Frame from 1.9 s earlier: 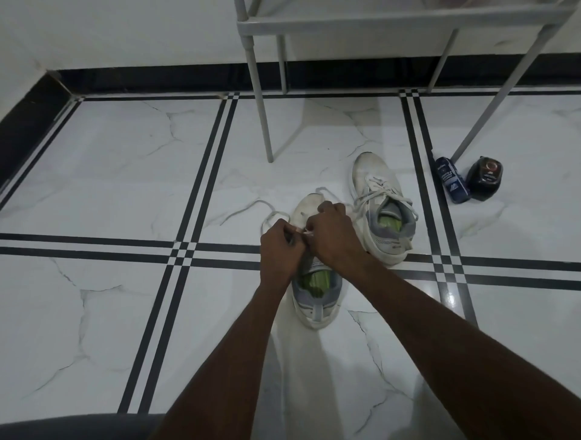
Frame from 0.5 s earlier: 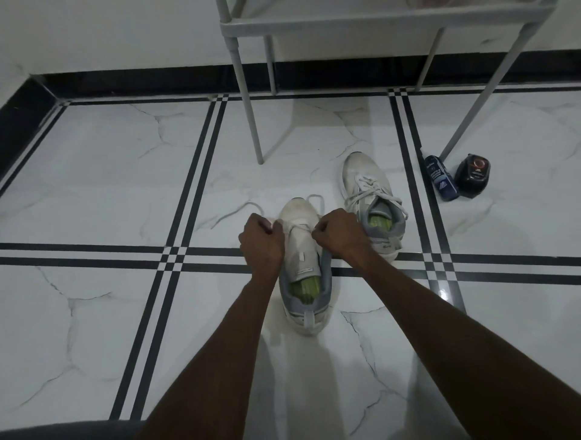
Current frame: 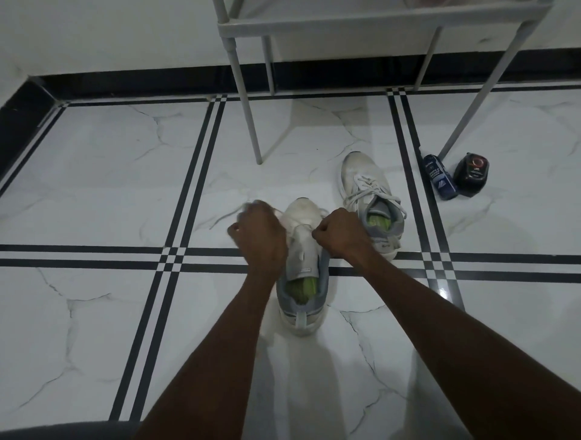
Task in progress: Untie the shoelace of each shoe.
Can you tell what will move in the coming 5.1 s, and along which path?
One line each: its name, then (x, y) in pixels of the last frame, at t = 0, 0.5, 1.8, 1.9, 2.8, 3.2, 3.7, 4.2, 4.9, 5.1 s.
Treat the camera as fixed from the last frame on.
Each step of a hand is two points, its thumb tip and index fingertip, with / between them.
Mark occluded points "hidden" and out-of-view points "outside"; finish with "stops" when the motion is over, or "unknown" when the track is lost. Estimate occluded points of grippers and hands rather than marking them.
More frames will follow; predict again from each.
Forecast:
white shoelace: (280, 216) (261, 219) (253, 224) (246, 221) (263, 223) (299, 215) (276, 220) (286, 212) (305, 213) (298, 211)
left hand: (264, 216)/(267, 214) (301, 226)/(300, 229) (299, 230)/(299, 228) (272, 223)/(270, 217) (291, 235)/(291, 237) (288, 240)/(288, 250) (293, 238)/(292, 248) (288, 239)/(287, 255) stops
right hand: (316, 233)/(321, 241) (314, 232)/(318, 241) (318, 231)/(323, 247) (321, 231)/(323, 245) (301, 233)/(299, 236) (366, 174)/(363, 173) (307, 226)/(301, 225) (304, 220)/(303, 215) (367, 180)/(367, 181) (321, 208)/(318, 209)

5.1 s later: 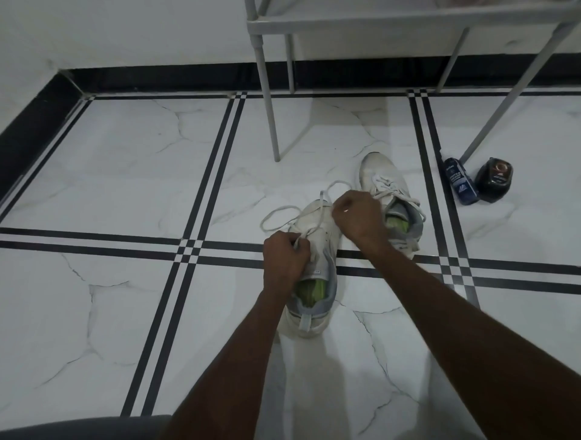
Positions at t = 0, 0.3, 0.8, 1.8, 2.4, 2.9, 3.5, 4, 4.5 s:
white shoelace: (316, 210) (307, 213) (322, 213) (319, 207) (329, 203) (324, 177) (382, 168) (443, 149) (488, 235)
left hand: (302, 239)/(300, 255) (304, 237)/(304, 249) (298, 241)/(296, 260) (298, 241)/(296, 240) (293, 214)/(295, 217) (334, 143)/(329, 147) (374, 176)/(366, 184) (439, 135)/(443, 142) (488, 232)/(481, 237)
right hand: (339, 207)/(336, 209) (318, 231)/(314, 227) (396, 182)/(389, 188) (343, 216)/(340, 220) (338, 197)/(339, 201) (331, 162)/(321, 169) (428, 136)/(416, 139) (474, 151)/(464, 149) (504, 230)/(493, 236)

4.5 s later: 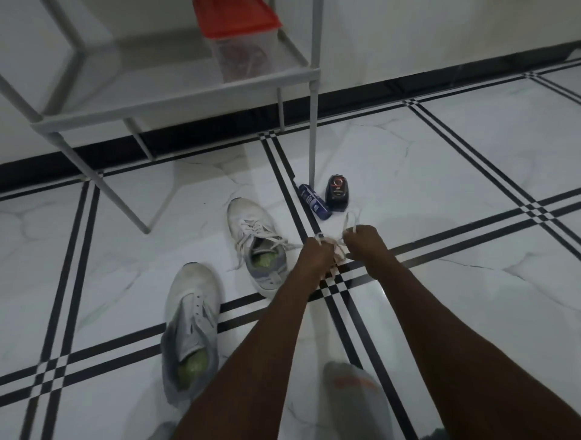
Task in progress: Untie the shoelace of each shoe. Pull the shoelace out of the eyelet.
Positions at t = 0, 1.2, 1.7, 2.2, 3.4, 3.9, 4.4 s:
white sneaker with green insole: (192, 331) (192, 331) (190, 339) (130, 314) (97, 323) stops
white sneaker with green insole: (258, 246) (260, 249) (247, 257) (228, 266) stops
white shoelace: (338, 243) (362, 260) (345, 262) stops
white shoelace: (255, 233) (255, 233) (255, 233) (255, 233) (224, 253) stops
left hand: (331, 243)/(333, 247) (264, 261)/(253, 245) (214, 299)/(194, 275) (181, 277)/(179, 255) (213, 264)/(211, 269) (208, 266)/(205, 269) (108, 282)/(98, 284)
right hand: (346, 236)/(343, 242) (313, 248)/(318, 247) (260, 262)/(260, 243) (240, 272)/(241, 254) (239, 261)/(241, 263) (259, 260)/(254, 256) (315, 230)/(330, 226)

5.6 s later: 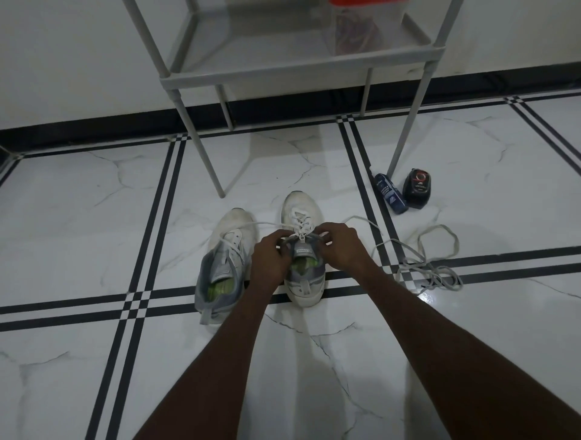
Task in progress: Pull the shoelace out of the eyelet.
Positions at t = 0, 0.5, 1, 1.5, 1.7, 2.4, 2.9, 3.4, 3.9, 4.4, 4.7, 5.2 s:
white shoelace: (302, 227) (300, 223) (300, 226) (299, 227) (299, 229) (301, 231) (301, 231) (301, 231) (299, 216) (294, 224) (295, 216) (298, 227)
left hand: (287, 242)/(294, 237) (292, 222)/(298, 224) (255, 223)/(266, 230) (298, 231)/(293, 236) (290, 222)/(300, 232) (259, 219)/(232, 210) (295, 243)/(271, 231) (279, 251)/(264, 240) (304, 246)/(301, 230) (282, 230)/(274, 219) (307, 239)/(305, 238) (288, 237)/(286, 225)
right hand: (315, 242)/(313, 238) (305, 219)/(302, 225) (341, 205)/(337, 211) (299, 236)/(307, 236) (289, 232)/(299, 239) (343, 213)/(371, 208) (304, 245)/(315, 225) (321, 247)/(335, 236) (312, 240)/(318, 239) (316, 241)/(321, 241) (319, 242)/(321, 241) (313, 240)/(318, 241)

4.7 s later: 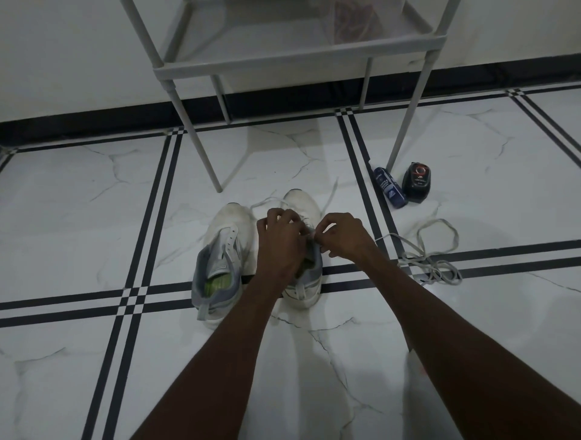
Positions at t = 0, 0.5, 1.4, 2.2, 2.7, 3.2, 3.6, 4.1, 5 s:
white shoelace: (293, 210) (296, 221) (295, 223) (291, 223) (287, 227) (285, 226) (296, 228) (307, 225) (292, 225)
left hand: (306, 234)/(303, 232) (286, 231)/(284, 220) (285, 218)/(287, 217) (288, 231)/(288, 227) (287, 240)/(284, 245) (283, 235)/(283, 243) (286, 234)/(287, 238) stops
right hand: (317, 237)/(320, 236) (312, 235)/(316, 236) (310, 236)/(318, 235) (304, 236)/(312, 235) (306, 238)/(303, 235) (298, 231)/(303, 231) (303, 234)/(303, 231) (361, 196)/(368, 194) (293, 238)/(295, 235)

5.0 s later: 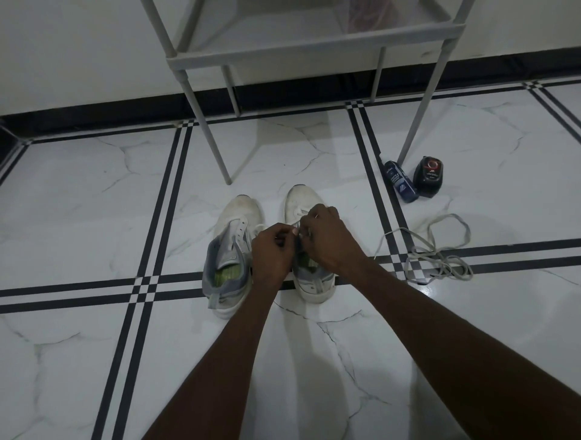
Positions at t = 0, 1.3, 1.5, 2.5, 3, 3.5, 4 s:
white shoelace: (302, 217) (311, 220) (311, 220) (316, 219) (297, 219) (285, 225) (293, 215)
left hand: (291, 228)/(295, 231) (285, 236)/(286, 229) (292, 238)/(288, 231) (311, 232)/(312, 228) (278, 217)/(273, 208) (246, 210)/(244, 212) (310, 232)/(309, 230)
right hand: (303, 230)/(305, 227) (334, 239)/(332, 244) (326, 237)/(331, 238) (323, 232)/(329, 244) (322, 232)/(327, 240) (325, 233)/(331, 243) (325, 235)/(332, 247)

